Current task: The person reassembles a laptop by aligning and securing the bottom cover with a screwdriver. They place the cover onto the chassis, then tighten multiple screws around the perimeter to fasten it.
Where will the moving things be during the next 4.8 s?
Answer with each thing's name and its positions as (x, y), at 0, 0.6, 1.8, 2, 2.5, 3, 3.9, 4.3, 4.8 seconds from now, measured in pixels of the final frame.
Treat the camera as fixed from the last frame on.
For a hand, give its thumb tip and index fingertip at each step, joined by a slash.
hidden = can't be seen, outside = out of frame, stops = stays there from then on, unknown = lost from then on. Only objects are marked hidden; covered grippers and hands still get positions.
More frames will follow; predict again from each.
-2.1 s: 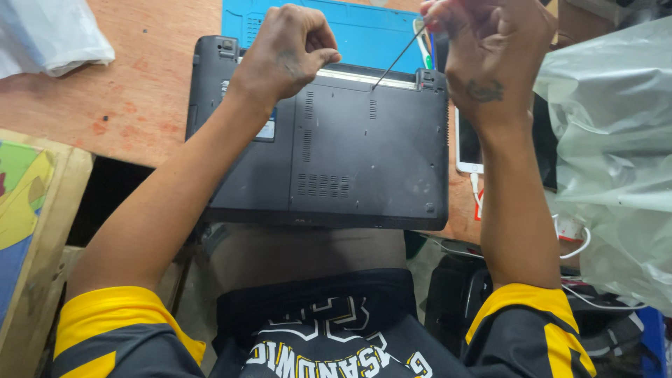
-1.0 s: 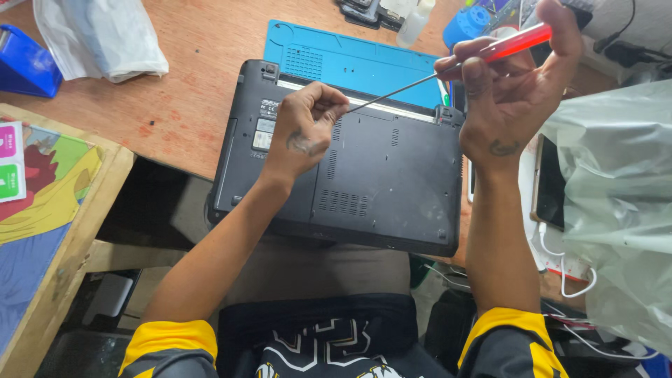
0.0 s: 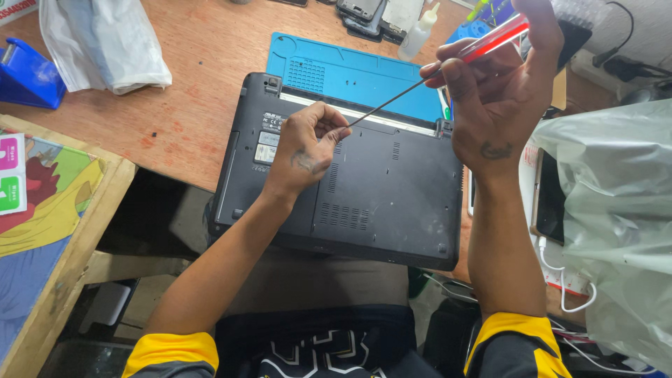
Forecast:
red-handled screwdriver: (443, 69) (382, 79) (367, 74) (368, 74) (365, 73) (369, 72) (346, 59) (375, 67) (364, 70)
left hand: (348, 128)/(348, 128) (339, 123)/(337, 123) (321, 115)/(329, 117) (318, 116)/(328, 115) (322, 122)/(330, 119) (343, 111)/(338, 101) (342, 101)/(350, 101) (349, 107)/(353, 97) (347, 104)/(359, 99)
right hand: (447, 61)/(522, 7) (378, 79)/(419, 32) (363, 72)/(396, 26) (363, 71)/(396, 25) (358, 74)/(393, 26) (358, 69)/(403, 20) (338, 92)/(340, 68) (342, 90)/(362, 86) (339, 90)/(358, 85)

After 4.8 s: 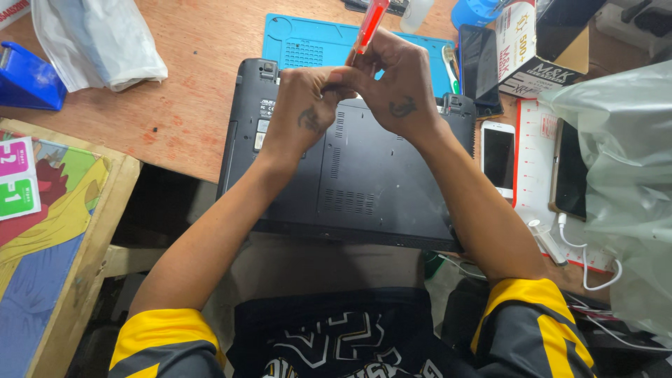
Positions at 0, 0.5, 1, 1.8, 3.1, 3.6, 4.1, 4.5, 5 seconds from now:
red-handled screwdriver: (360, 48) (359, 42) (360, 44) (390, 46) (506, 19) (479, 35) (460, 46) (433, 79) (377, 104)
left hand: (345, 87)/(357, 81) (351, 87)/(345, 85) (348, 84)/(348, 87) (265, 24)/(274, 7) (354, 49)/(352, 47) (338, 86)/(333, 87) (329, 97)/(328, 96) (339, 131)/(338, 128) (315, 157)/(333, 142)
right hand: (335, 72)/(355, 65) (335, 69)/(344, 50) (356, 20)/(364, 14) (383, 48)/outside (495, 27)/outside (485, 40)/outside (482, 32)/(507, 23) (434, 89)/(511, 29) (368, 105)/(412, 51)

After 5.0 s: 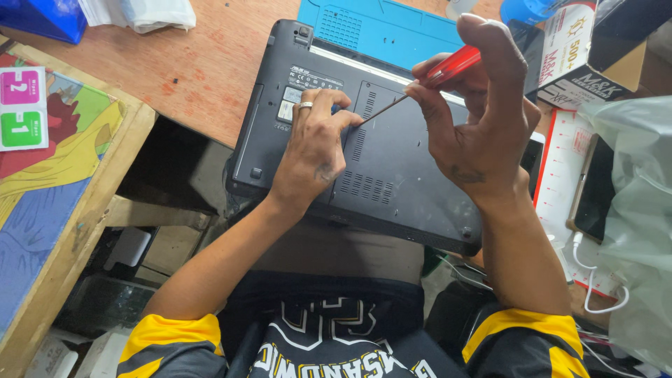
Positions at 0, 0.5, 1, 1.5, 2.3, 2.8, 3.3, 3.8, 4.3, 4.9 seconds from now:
red-handled screwdriver: (422, 85) (401, 79) (405, 81) (411, 80) (400, 67) (417, 67) (417, 62) (415, 62) (427, 69) (491, 52)
left hand: (337, 134)/(358, 122) (377, 120)/(376, 106) (369, 111)/(377, 104) (373, 116)/(383, 99) (386, 108)/(385, 88) (386, 105)/(386, 99) (384, 104)/(390, 95) (377, 103)/(392, 91) (374, 98)/(385, 79) outside
right hand: (410, 85)/(476, 30) (387, 85)/(409, 57) (359, 99)/(388, 87) (361, 104)/(388, 100) (378, 86)/(400, 83) (420, 57)/(443, 11) (409, 67)/(442, 8) (407, 69)/(443, 3) (407, 75)/(460, 16) (484, 74)/(527, 24)

